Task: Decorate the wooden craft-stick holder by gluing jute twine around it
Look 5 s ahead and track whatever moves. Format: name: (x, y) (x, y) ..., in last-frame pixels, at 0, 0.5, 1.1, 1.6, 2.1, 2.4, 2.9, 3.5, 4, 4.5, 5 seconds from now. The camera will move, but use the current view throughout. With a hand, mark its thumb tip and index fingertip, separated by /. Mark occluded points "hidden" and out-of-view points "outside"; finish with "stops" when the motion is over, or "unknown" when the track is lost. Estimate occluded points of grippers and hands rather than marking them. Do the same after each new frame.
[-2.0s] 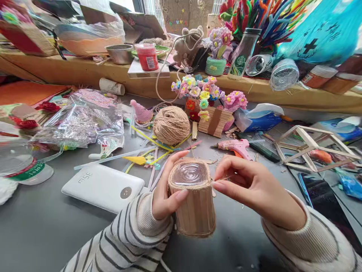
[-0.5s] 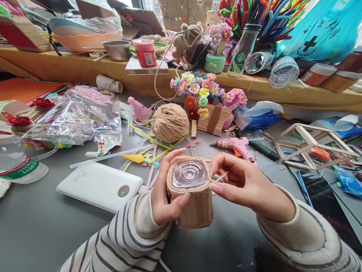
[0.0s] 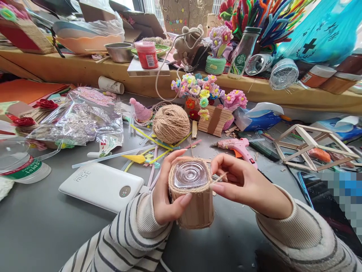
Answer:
wooden craft-stick holder: (192, 193) (192, 193) (193, 191) (193, 195) (192, 193) (191, 186) (187, 180) (187, 181) (188, 184) (190, 189) (193, 199)
strand of jute twine: (212, 183) (212, 182) (209, 173) (209, 173) (208, 172) (209, 172) (204, 182) (206, 185) (208, 188) (209, 190) (209, 192)
left hand: (193, 196)/(186, 152) (193, 197)/(186, 152) (190, 182)/(183, 152) (188, 184)/(184, 151) (188, 179)/(182, 150) (190, 176)/(180, 150) (194, 192)/(178, 148) (195, 195)/(174, 147) (195, 201)/(177, 147) (194, 208)/(184, 149) (189, 212)/(191, 151)
right hand: (204, 195)/(213, 177) (208, 185)/(214, 177) (204, 178)/(202, 156) (202, 192)/(199, 159) (197, 193)/(198, 157) (197, 191)/(199, 153) (193, 193)/(198, 153) (199, 197)/(208, 147) (208, 183)/(217, 187) (206, 186)/(215, 189) (208, 189)/(215, 191)

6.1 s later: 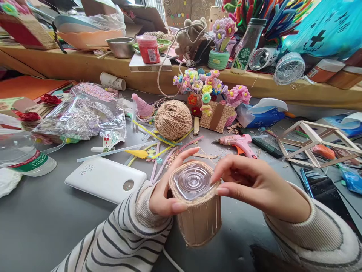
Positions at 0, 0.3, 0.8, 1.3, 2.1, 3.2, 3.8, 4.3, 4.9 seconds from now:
wooden craft-stick holder: (196, 202) (196, 207) (196, 205) (187, 171) stops
strand of jute twine: (214, 190) (213, 193) (213, 192) (209, 184) (212, 185) stops
left hand: (190, 211)/(201, 150) (187, 212)/(203, 152) (187, 211)/(205, 151) (201, 192)/(178, 138) (206, 195)/(177, 147) (207, 195)/(175, 146) (207, 196)/(175, 145) (205, 193)/(175, 144) (205, 193)/(174, 145)
right hand: (211, 194)/(214, 188) (210, 197)/(214, 190) (212, 194)/(214, 190) (218, 165)/(217, 164) (215, 170)/(208, 173) (266, 130)/(270, 152) (245, 140)/(236, 138) (242, 147)/(237, 146) (249, 153)/(253, 158)

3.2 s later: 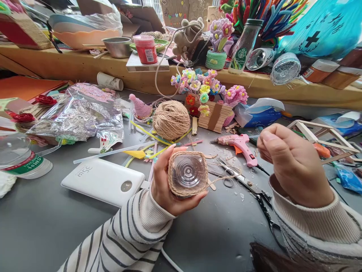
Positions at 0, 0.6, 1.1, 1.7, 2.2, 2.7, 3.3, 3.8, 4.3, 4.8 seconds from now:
wooden craft-stick holder: (188, 174) (188, 174) (188, 174) (188, 174) (188, 173) (185, 171) (180, 169) stops
strand of jute twine: (211, 184) (211, 183) (210, 183) (211, 183) (211, 183) (208, 180) (199, 173) (198, 169) stops
left hand: (205, 195)/(173, 146) (205, 196)/(173, 146) (203, 193)/(172, 145) (203, 193)/(172, 145) (203, 192)/(172, 146) (200, 190)/(169, 143) (187, 178)/(164, 139) (181, 174)/(162, 138) stops
right hand: (262, 130)/(266, 152) (242, 140)/(233, 138) (240, 147)/(234, 146) (246, 152)/(250, 158) (233, 144)/(228, 144) (233, 141)/(228, 146) (237, 134)/(241, 148) (232, 138)/(222, 146) (225, 145)/(219, 144) (226, 149)/(219, 147)

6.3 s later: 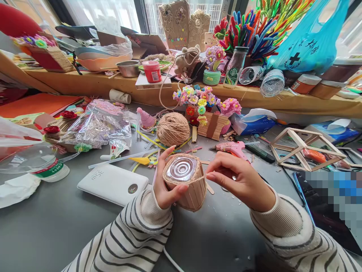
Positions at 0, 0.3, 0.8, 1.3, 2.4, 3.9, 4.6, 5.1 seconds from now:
wooden craft-stick holder: (186, 181) (189, 189) (191, 190) (190, 188) (188, 182) (189, 202) (188, 208) (187, 208)
left hand: (185, 186)/(172, 147) (184, 190)/(181, 150) (186, 187)/(189, 160) (189, 180)/(188, 156) (188, 179)/(184, 153) (171, 179)/(196, 161) unknown
right hand: (203, 174)/(207, 179) (201, 176)/(207, 180) (199, 176)/(199, 164) (198, 176)/(197, 172) (203, 173)/(203, 174) (201, 183)/(205, 181) (199, 182)/(201, 180) (202, 174)/(198, 174)

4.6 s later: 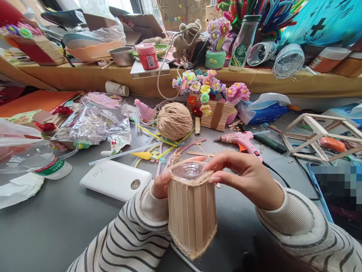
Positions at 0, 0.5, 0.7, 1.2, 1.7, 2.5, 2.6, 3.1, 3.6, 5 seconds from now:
wooden craft-stick holder: (192, 208) (192, 207) (192, 207) (187, 172) (191, 163) (192, 166) (192, 166) (195, 172) (195, 172) (190, 173)
strand of jute twine: (208, 177) (208, 173) (208, 173) (205, 172) (204, 177) (209, 182) (209, 182) (216, 186) (216, 186) (196, 158)
right hand: (204, 179)/(207, 176) (207, 170)/(203, 170) (207, 173)/(206, 171) (214, 167)/(215, 157) (201, 176)/(206, 176) (233, 159)/(228, 163) (238, 154)/(234, 158) (258, 133)/(259, 140) (246, 133)/(242, 136) (242, 133)/(244, 140)

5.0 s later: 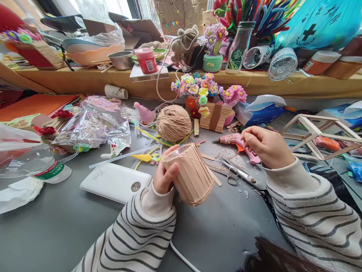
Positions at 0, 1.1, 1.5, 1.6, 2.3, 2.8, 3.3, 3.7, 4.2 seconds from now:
wooden craft-stick holder: (190, 174) (189, 172) (190, 171) (188, 173) (180, 169) (170, 166) stops
strand of jute twine: (196, 159) (199, 165) (199, 165) (199, 166) (195, 168) (188, 172) stops
pink hot glue gun: (239, 141) (241, 140) (240, 139) (238, 140) (243, 125) (240, 138) stops
left hand: (174, 164)/(178, 148) (184, 169)/(176, 146) (184, 170)/(176, 146) (184, 170)/(175, 146) (182, 175)/(163, 147) (189, 178)/(154, 149) stops
right hand: (240, 134)/(242, 141) (235, 141)/(244, 142) (231, 147)/(244, 142) (232, 147)/(244, 143) (237, 138)/(249, 133) (237, 148)/(251, 156) (238, 149)/(254, 161) (238, 150)/(251, 160) (239, 149)/(254, 160)

